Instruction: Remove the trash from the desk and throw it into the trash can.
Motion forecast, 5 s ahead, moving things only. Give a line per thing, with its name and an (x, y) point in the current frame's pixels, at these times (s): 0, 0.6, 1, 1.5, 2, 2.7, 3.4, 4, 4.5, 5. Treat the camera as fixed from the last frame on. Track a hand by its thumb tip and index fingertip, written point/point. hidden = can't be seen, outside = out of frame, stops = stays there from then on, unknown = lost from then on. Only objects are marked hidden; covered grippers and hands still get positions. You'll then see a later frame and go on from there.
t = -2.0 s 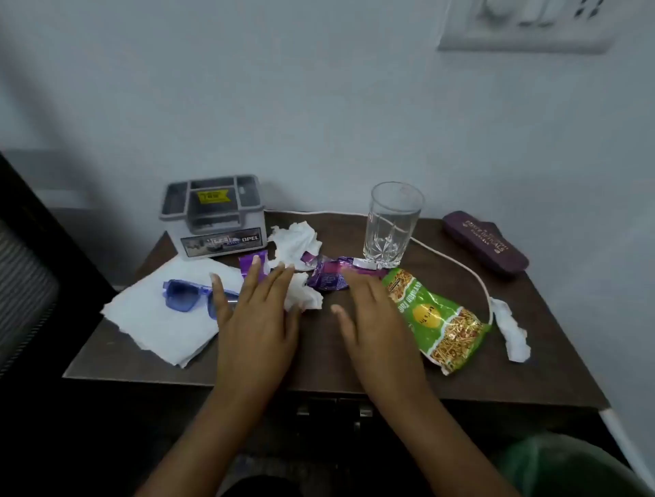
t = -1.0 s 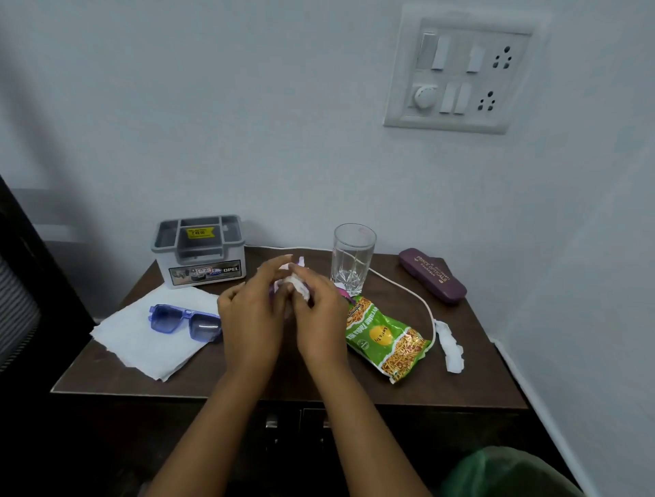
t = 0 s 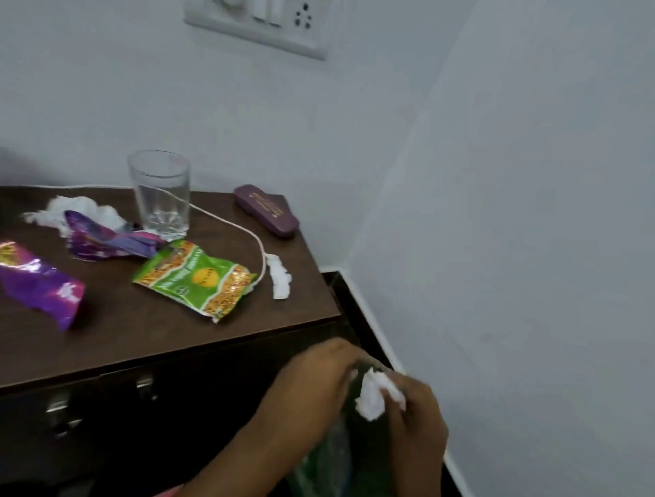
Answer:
crumpled white tissue: (74, 213) (74, 213) (57, 192) (34, 163) (268, 305) (343, 454) hidden hidden hidden hidden
left hand: (360, 361)/(374, 345) (151, 248)/(168, 222) (67, 215)/(72, 197) (24, 158)/(35, 157) (272, 294)/(281, 282) (324, 365)/(329, 319) (285, 260)/(287, 255) (366, 395)/(373, 390) (218, 277)/(214, 252) (148, 263)/(137, 247)
right hand: (384, 389)/(378, 369) (231, 287)/(229, 268) (71, 195)/(68, 193) (47, 154)/(40, 155) (271, 306)/(261, 283) (349, 383)/(353, 363) (287, 268)/(282, 261) (377, 406)/(367, 400) (305, 338)/(318, 316) (244, 266)/(247, 257)

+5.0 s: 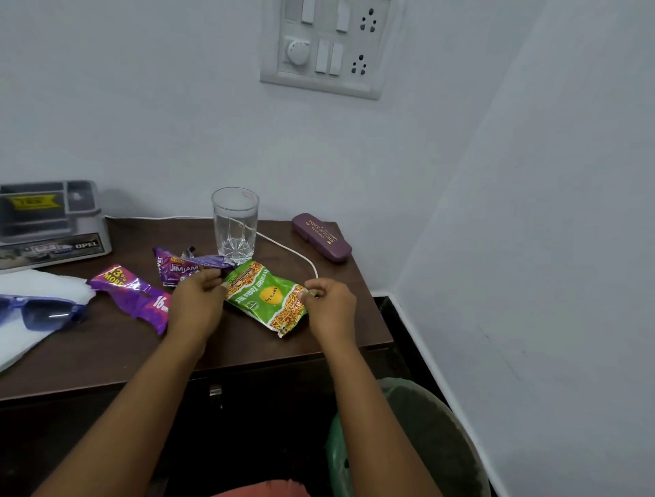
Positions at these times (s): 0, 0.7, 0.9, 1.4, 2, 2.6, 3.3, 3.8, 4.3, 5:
green snack packet: (266, 297) (432, 422) (436, 470) (389, 466) stops
purple JimJam biscuit wrapper: (184, 266) (184, 266) (184, 266) (184, 266) (182, 256) (162, 298) (311, 331) (477, 488) hidden hidden
purple and pink snack wrapper: (133, 296) (133, 296) (133, 296) (133, 296) (133, 296) (147, 314) (276, 318) (434, 446) hidden hidden
left hand: (225, 284)/(216, 270) (381, 399)/(395, 394) (400, 445)/(404, 417) (198, 277)/(200, 249) (161, 266)/(160, 235) (130, 301)/(136, 268) (280, 330)/(282, 309) (430, 445)/(428, 425) (326, 370)/(327, 340) (112, 320)/(115, 315)
right hand: (304, 290)/(307, 281) (473, 429)/(477, 422) (473, 485)/(480, 472) (271, 313)/(279, 292) (199, 269)/(194, 251) (167, 317)/(171, 291) (307, 355)/(321, 322) outside/(470, 476) (349, 410)/(361, 395) (135, 301)/(131, 297)

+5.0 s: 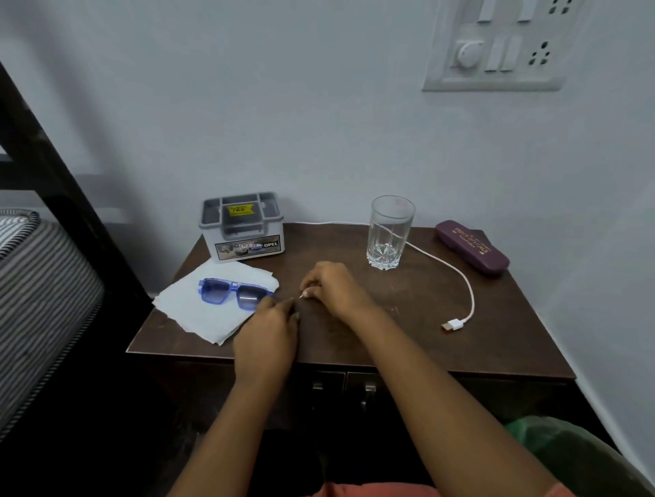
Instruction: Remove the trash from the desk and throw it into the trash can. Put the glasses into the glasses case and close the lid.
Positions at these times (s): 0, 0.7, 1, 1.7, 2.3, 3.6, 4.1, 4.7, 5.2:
tiny white scrap: (301, 296) (400, 325) outside hidden hidden hidden hidden hidden hidden
blue sunglasses: (234, 293) (234, 293) (234, 293) (234, 293) (234, 293) (234, 293) (252, 293) (368, 299) (376, 297)
left hand: (296, 308)/(295, 304) (385, 313)/(405, 318) (608, 448)/(654, 493) outside (377, 294)/(367, 266) (247, 291)/(238, 266) (230, 311)/(199, 294) (284, 289)/(259, 272) (385, 312)/(389, 284)
right hand: (306, 294)/(302, 290) (399, 327)/(397, 331) (637, 492)/outside outside/(611, 496) (441, 328)/(461, 297) (305, 292)/(312, 272) (259, 300)/(260, 287) (377, 294)/(385, 272) (458, 251)/(472, 230)

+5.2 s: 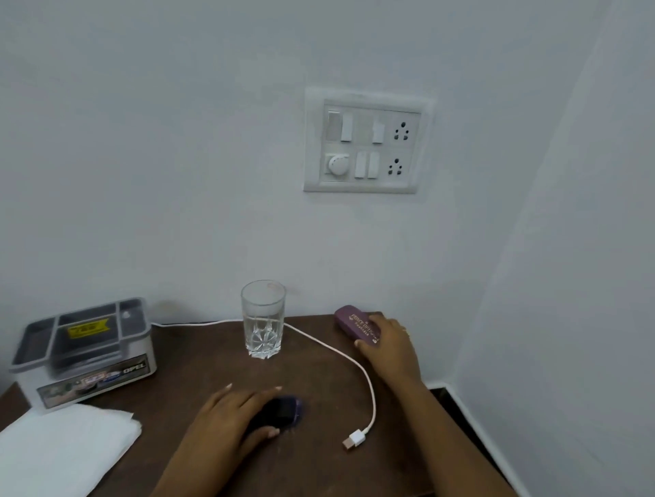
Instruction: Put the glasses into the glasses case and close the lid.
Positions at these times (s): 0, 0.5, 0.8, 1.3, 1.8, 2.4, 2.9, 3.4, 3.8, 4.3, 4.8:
blue sunglasses: (271, 413) (201, 404) (181, 409) (181, 409) (181, 409) (181, 409) (181, 409) (177, 400) (225, 381) (267, 433) (263, 448)
maroon glasses case: (361, 327) (264, 420) (251, 461) (242, 464) (241, 461) (271, 441) (253, 439) (265, 437) stops
left hand: (276, 439)/(283, 397) (199, 401)/(210, 391) (182, 419)/(203, 388) outside/(229, 424) outside/(227, 425) outside/(224, 402) (242, 496)/(210, 397) (172, 411)/(170, 380) (195, 367)/(211, 368) (240, 414)/(249, 414) (237, 432)/(244, 439)
right hand: (356, 341)/(368, 317) (261, 454)/(264, 402) (249, 494)/(245, 436) (262, 493)/(252, 447) (261, 475)/(253, 445) (302, 388)/(297, 384) (250, 400)/(248, 383) (186, 381)/(183, 383) (237, 368)/(230, 375) (278, 421)/(272, 427) (278, 433)/(270, 437)

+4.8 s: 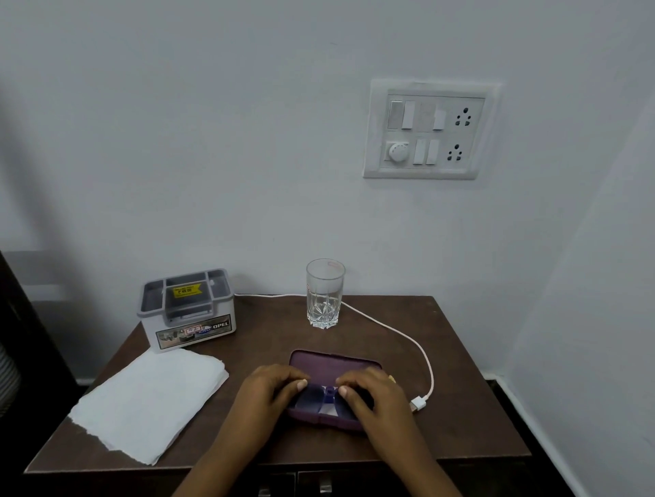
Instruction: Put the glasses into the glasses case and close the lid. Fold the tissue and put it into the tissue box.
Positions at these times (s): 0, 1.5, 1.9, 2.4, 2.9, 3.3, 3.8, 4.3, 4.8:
maroon glasses case: (334, 391) (322, 392) (321, 396) (321, 397) (340, 386) (408, 303) (404, 304) stops
stack of white tissues: (149, 402) (149, 402) (149, 402) (149, 402) (149, 402) (149, 402) (149, 402) (151, 391) (210, 416)
left hand: (309, 381)/(314, 387) (308, 418)/(279, 339) (304, 399)/(289, 357) (302, 402)/(291, 361) (312, 418)/(303, 362) (305, 403)/(308, 376) (308, 399)/(310, 372) (192, 375)/(171, 354) (212, 394)/(208, 367)
right hand: (342, 386)/(335, 389) (362, 392)/(341, 371) (338, 413)/(334, 389) (335, 420)/(333, 386) (359, 409)/(346, 359) (419, 319)/(417, 292) (413, 320)/(410, 290) (296, 394)/(290, 370) (232, 408)/(221, 382)

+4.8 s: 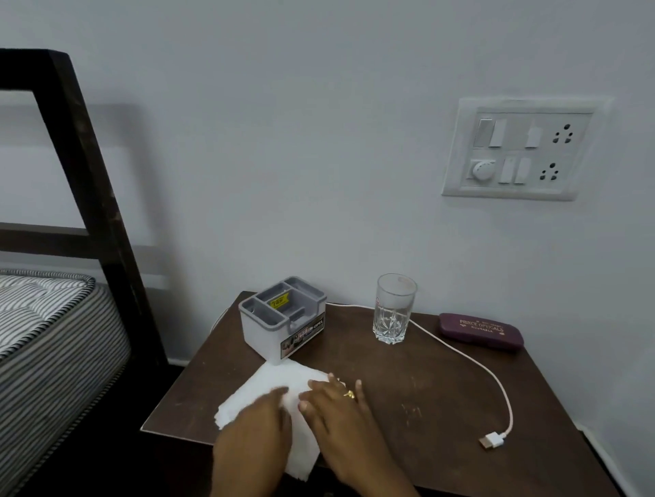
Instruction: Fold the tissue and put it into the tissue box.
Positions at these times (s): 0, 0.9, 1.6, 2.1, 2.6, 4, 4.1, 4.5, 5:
stack of white tissues: (283, 413) (357, 420) (371, 418) (373, 415) (375, 414) (382, 414) (382, 414) (375, 440) (375, 440)
white tissue sheet: hidden hidden hidden hidden hidden (375, 414) (373, 413) (367, 415) (385, 398)
grey plastic tissue box: (283, 319) (275, 318) (271, 323) stops
left hand: (288, 393)/(284, 366) (294, 342)/(278, 306) (364, 397)/(372, 386) (363, 391)/(367, 386) (363, 396)/(375, 386) (363, 388)/(373, 347) (367, 379)/(362, 337) (347, 359)/(344, 349) (361, 382)/(361, 365)
right hand: (309, 409)/(295, 382) (361, 428)/(356, 396) (395, 381)/(393, 379) (388, 401)/(390, 375) (404, 371)/(401, 360) (374, 407)/(372, 380) (377, 392)/(371, 383) (383, 392)/(375, 379) (402, 368)/(392, 356)

